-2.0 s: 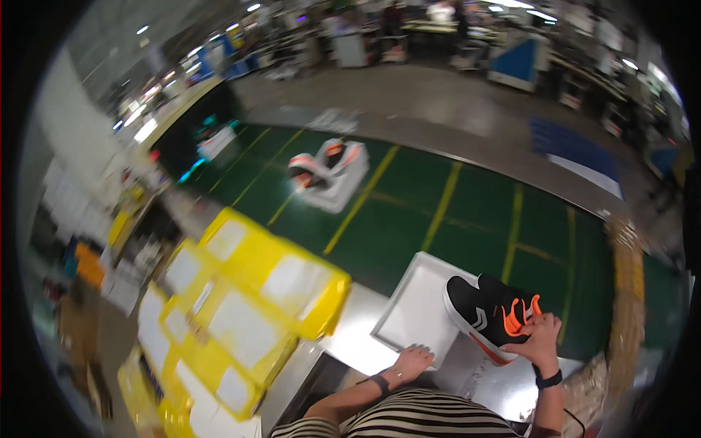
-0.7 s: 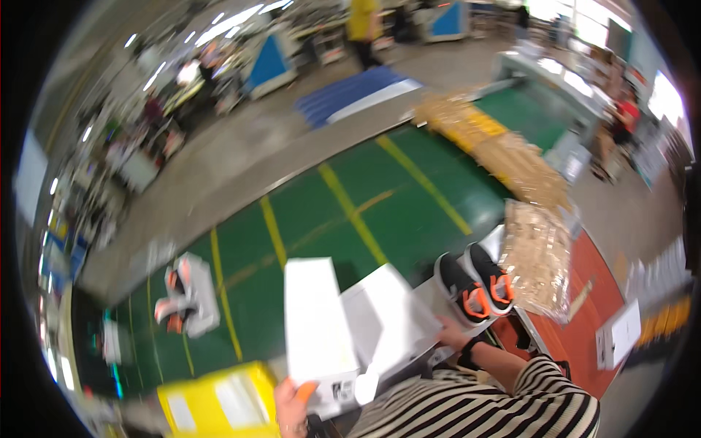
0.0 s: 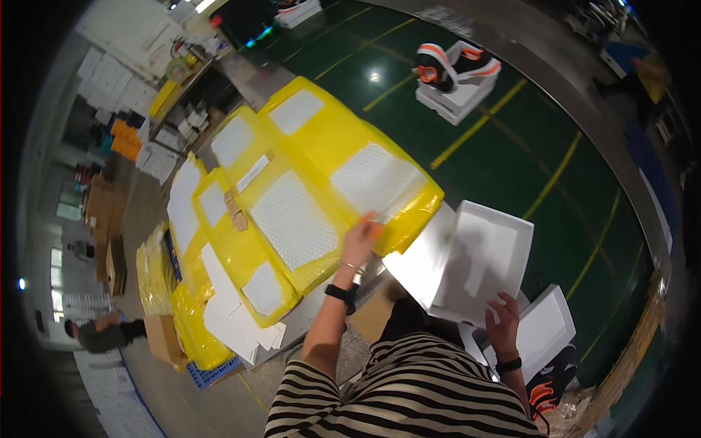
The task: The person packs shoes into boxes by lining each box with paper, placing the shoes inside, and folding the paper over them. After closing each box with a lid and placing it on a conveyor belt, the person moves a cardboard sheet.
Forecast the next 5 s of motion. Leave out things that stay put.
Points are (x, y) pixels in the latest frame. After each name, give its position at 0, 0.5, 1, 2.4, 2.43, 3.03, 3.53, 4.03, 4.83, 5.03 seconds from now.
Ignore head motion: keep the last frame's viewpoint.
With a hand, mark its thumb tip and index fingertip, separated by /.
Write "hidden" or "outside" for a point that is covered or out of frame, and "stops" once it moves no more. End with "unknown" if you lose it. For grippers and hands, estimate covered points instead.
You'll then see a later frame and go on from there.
black and orange sneaker: (561, 378) (561, 378) (561, 378) (561, 378) (561, 378) (561, 378) (561, 378) (561, 378) (575, 313) (478, 262)
white tissue paper sheet: (294, 221) (285, 213) (315, 225) (531, 274) (482, 261) (507, 264) (492, 263) (448, 242) (460, 251) (445, 237)
left hand: (380, 229)/(373, 212) (296, 225)/(291, 221) (317, 212)/(315, 199) (365, 208)/(346, 209) (366, 208)/(347, 209) (359, 206)/(338, 206) (357, 208)/(336, 206) (355, 197)/(334, 186) (365, 201)/(344, 197) (361, 196)/(339, 192)
right hand: (492, 314)/(495, 303) (460, 282)/(460, 272) (470, 280)/(474, 262) (555, 310)/(579, 297) (548, 310)/(571, 296) (512, 292)/(530, 255) (492, 314)/(516, 272) (531, 353)/(544, 342) (571, 342)/(591, 328) (492, 280)/(503, 264)

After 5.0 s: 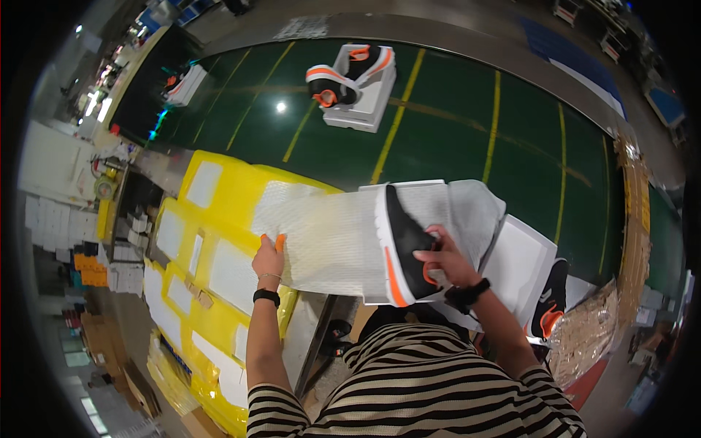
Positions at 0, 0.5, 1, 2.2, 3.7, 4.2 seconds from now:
black and orange sneaker: (403, 245) (383, 251) hidden hidden hidden hidden
black and orange sneaker: (550, 301) (550, 301) (550, 301) (550, 301) (395, 235) hidden
white tissue paper sheet: (361, 239) (343, 257) (409, 239) (415, 238) (438, 246) (388, 231)
left hand: (282, 237)/(265, 241) (340, 275)/(331, 260) (415, 258)/(406, 231) (402, 280)/(401, 249) (385, 216)/(379, 221) (369, 226)/(382, 222)
right hand: (422, 256)/(429, 235) (392, 261)/(399, 245) (437, 257)/(453, 235) (470, 301)/(477, 292) (464, 259)/(468, 258) (453, 296)/(444, 288)

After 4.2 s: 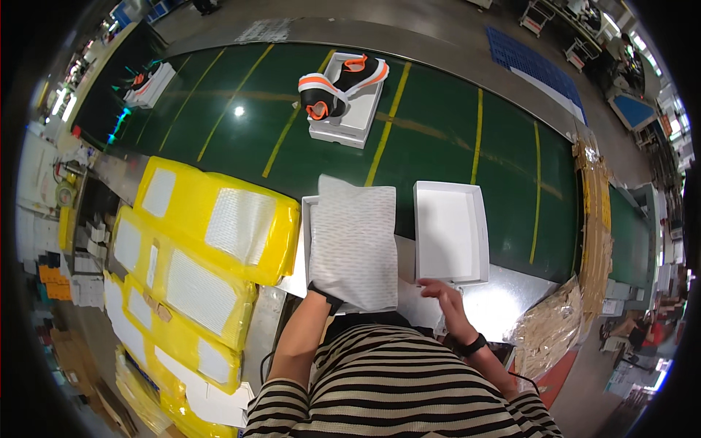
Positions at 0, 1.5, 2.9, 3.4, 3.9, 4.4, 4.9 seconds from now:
white shoe box: (311, 235) (311, 235) (308, 264) (304, 251) (318, 279) (350, 262) (516, 296)
white GEOX box lid: (450, 232) (450, 232) (314, 253) (313, 243) (324, 267) (350, 253) (500, 283)
white tissue paper sheet: (354, 241) (326, 240) hidden hidden hidden hidden hidden
left hand: (335, 238)/(347, 232) (325, 280)/(321, 251) (293, 268)/(281, 259) (286, 261)/(275, 250) (296, 271)/(293, 268) (307, 254)/(305, 266) (382, 243)/(395, 262)
right hand: (431, 303)/(420, 295) (357, 285)/(355, 273) (362, 246)/(369, 232) (352, 201)/(367, 191) (356, 204)/(366, 207) (364, 272)/(375, 252) (478, 327)/(474, 304)

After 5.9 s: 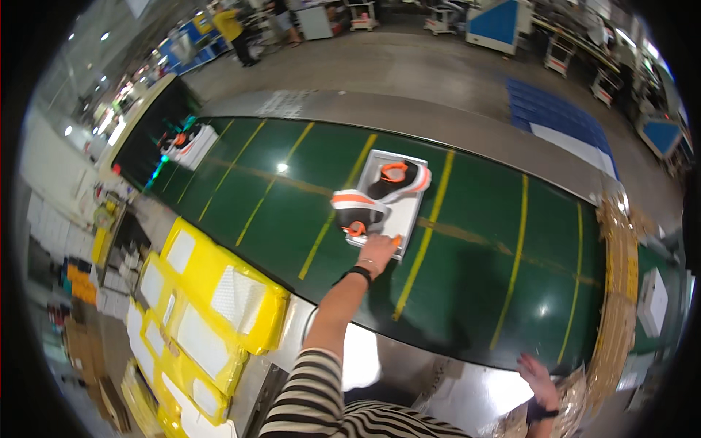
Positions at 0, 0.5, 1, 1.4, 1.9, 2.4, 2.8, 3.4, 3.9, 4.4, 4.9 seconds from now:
white shoe box: (389, 208) (391, 312) (377, 340) (377, 340) (377, 340) (377, 340) (377, 340) (396, 337) (376, 344) (337, 329) (330, 343)
white GEOX box lid: hidden hidden hidden hidden hidden (409, 361) (409, 361) (427, 352) (417, 356) (433, 354) (437, 359)
black and orange sneaker: (359, 212) (361, 307) (367, 363) (372, 376) (404, 400) (464, 394) (464, 406) (454, 388) (483, 395) stops
black and orange sneaker: (400, 180) (414, 286) (380, 331) (378, 336) (439, 371) (507, 406) stops
left hand: (390, 255)/(395, 243) (383, 363)/(394, 353) (325, 390)/(325, 377) (371, 397)/(365, 357) (396, 422)/(399, 385) (418, 419)/(415, 413) (424, 400)/(429, 388) (370, 392)/(367, 386) (361, 400)/(357, 394) (331, 381)/(330, 378) (270, 329)/(262, 324)
right hand: (522, 374)/(526, 356) (449, 330)/(447, 301) (400, 357)/(392, 347) (389, 352)/(384, 348) (437, 406)/(440, 406) (474, 419)/(480, 416) (450, 427)/(465, 413) (443, 394)/(462, 381) (407, 399)/(431, 370) (448, 399)/(456, 376) (443, 391)/(462, 370)

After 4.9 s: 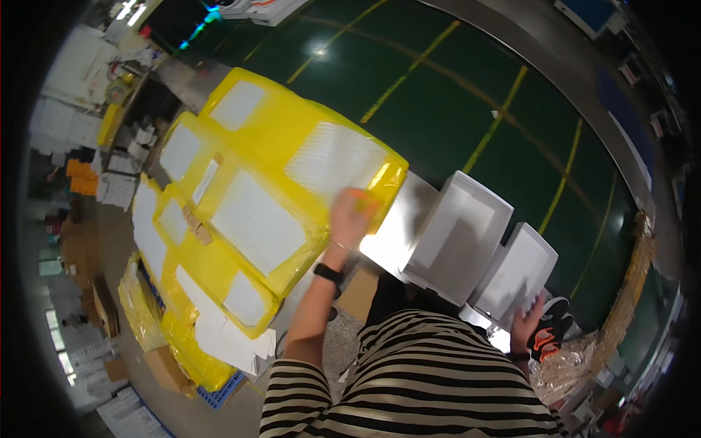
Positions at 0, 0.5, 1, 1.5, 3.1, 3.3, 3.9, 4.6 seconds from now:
white GEOX box lid: (515, 276) (533, 275) stops
black and orange sneaker: (558, 334) (558, 334) (558, 334) (558, 334) (573, 339) (586, 325) (418, 235) hidden
white tissue paper sheet: (334, 164) (366, 193) (425, 231) (465, 230) (434, 230) (433, 229) (442, 221) (484, 248)
left hand: (377, 209)/(366, 202) (403, 240)/(403, 233) (340, 184)/(324, 169) (349, 189)/(340, 181) (338, 186)/(328, 182) (339, 186)/(330, 181) (382, 229)/(376, 212) (451, 260)/(459, 230)
right hand: (518, 310)/(538, 292) (463, 280)/(469, 248) (520, 294)/(527, 276) (546, 282)/(562, 274) (560, 345)/(575, 344) (567, 338)/(583, 334) (428, 251)/(436, 236) (516, 303)/(528, 296)

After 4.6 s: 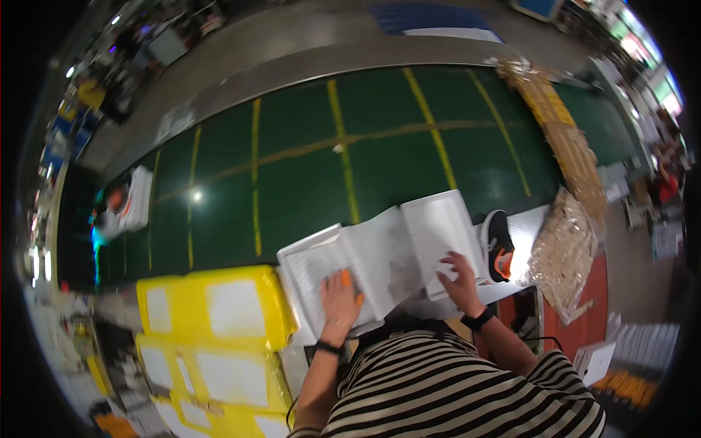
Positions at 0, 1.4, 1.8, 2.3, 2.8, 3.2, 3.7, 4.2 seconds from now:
white GEOX box lid: (444, 241) (444, 241) (444, 241) (444, 241) (444, 241) (444, 241) (419, 231) (339, 295)
black and orange sneaker: (497, 246) (342, 271) (349, 269) hidden hidden hidden hidden hidden
white tissue paper sheet: (372, 266) (364, 266) (364, 266) (328, 279) (322, 295) (329, 293) (328, 294) hidden
left hand: (361, 296)/(345, 271) (333, 263)/(329, 265) (338, 265)/(335, 269) (307, 270)/(291, 251) (278, 281)/(264, 276) (339, 322)/(329, 292) (373, 302)/(349, 280) (333, 301)/(307, 285)
right hand: (440, 275)/(444, 261) (381, 277)/(377, 285) (392, 302)/(385, 292) (338, 297)/(322, 281) (340, 305)/(324, 287) (361, 315)/(350, 313) (444, 284)/(432, 259) (370, 283)/(362, 277)

